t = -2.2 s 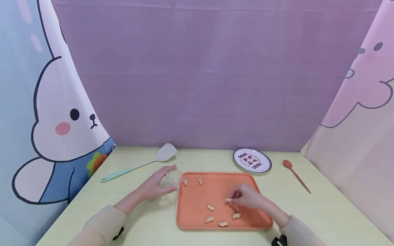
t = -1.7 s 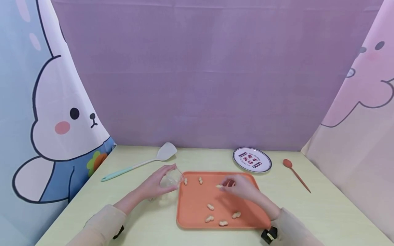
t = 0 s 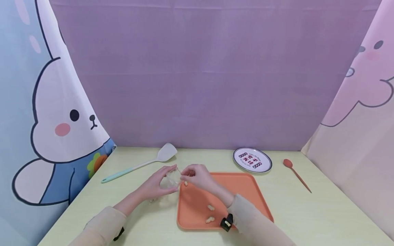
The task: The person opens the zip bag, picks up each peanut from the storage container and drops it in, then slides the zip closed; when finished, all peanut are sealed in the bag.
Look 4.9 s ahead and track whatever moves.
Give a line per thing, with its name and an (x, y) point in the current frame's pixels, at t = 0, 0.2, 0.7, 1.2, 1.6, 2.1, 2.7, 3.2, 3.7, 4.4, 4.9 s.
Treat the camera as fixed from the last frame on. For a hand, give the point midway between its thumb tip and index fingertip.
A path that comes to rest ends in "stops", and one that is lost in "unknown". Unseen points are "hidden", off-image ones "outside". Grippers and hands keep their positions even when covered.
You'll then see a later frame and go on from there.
peanut in shell: (237, 216) (237, 216) (237, 216) (237, 216) (237, 216) (236, 216) (235, 209) (235, 209) (233, 197) (203, 179) (185, 177)
right hand: (179, 177) (182, 175) (197, 177) (217, 189) (228, 202) (236, 217) (235, 210) (236, 211) (232, 200) (202, 181) (184, 179)

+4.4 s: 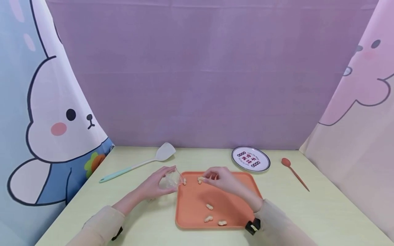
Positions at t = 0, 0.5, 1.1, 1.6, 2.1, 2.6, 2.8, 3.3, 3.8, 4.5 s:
peanut in shell: (201, 178) (183, 177) hidden hidden hidden hidden hidden hidden hidden hidden
peanut in shell: (222, 223) (222, 223) (222, 223) (222, 223) (222, 223) (222, 223) (222, 223) (222, 221) (223, 209) (223, 203)
right hand: (201, 181) (182, 179) (178, 178) (189, 182) (209, 192) (218, 209) (220, 218) (223, 222) (224, 212) (222, 205)

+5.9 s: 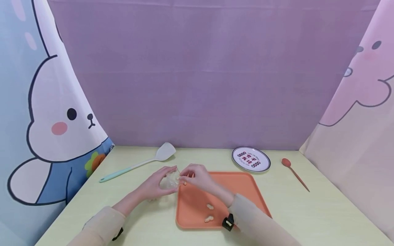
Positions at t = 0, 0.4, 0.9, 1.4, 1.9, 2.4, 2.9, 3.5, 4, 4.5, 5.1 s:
peanut in shell: (200, 180) (200, 180) (200, 180) (200, 180) (199, 183) (199, 184) (199, 184) (198, 176) (186, 174) (175, 177) hidden
right hand: (178, 178) (180, 177) (190, 172) (198, 175) (199, 180) (199, 185) (199, 185) (197, 178) (186, 174) (176, 176) (182, 171)

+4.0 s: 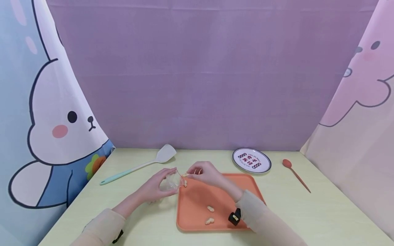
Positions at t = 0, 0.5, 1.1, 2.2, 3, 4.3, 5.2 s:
peanut in shell: (186, 176) (176, 179) hidden hidden hidden hidden hidden
peanut in shell: (185, 183) (185, 183) (185, 183) (190, 188) (198, 190) (192, 173) (177, 178)
right hand: (186, 176) (177, 178) (183, 173) (186, 185) (198, 190) (191, 174) (177, 177)

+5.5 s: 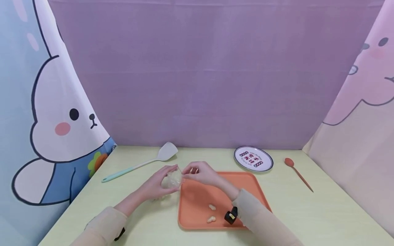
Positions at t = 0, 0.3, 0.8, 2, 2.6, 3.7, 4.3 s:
peanut in shell: (212, 207) (212, 207) (212, 207) (211, 207) (214, 203) (192, 174) (178, 177)
right hand: (182, 176) (190, 179) (204, 188) (210, 210) (214, 206) (190, 175) (178, 175)

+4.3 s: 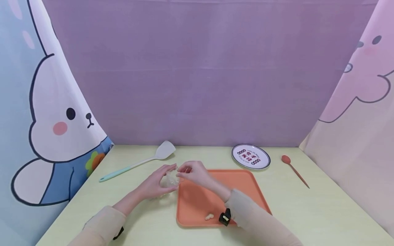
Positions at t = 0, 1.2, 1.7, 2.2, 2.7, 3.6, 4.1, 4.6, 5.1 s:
peanut in shell: (209, 217) (209, 217) (209, 217) (209, 217) (209, 214) (211, 201) (204, 187) (187, 178) (175, 175)
right hand: (176, 174) (197, 183) (206, 203) (207, 214) (208, 216) (210, 204) (201, 189) (185, 179) (176, 175)

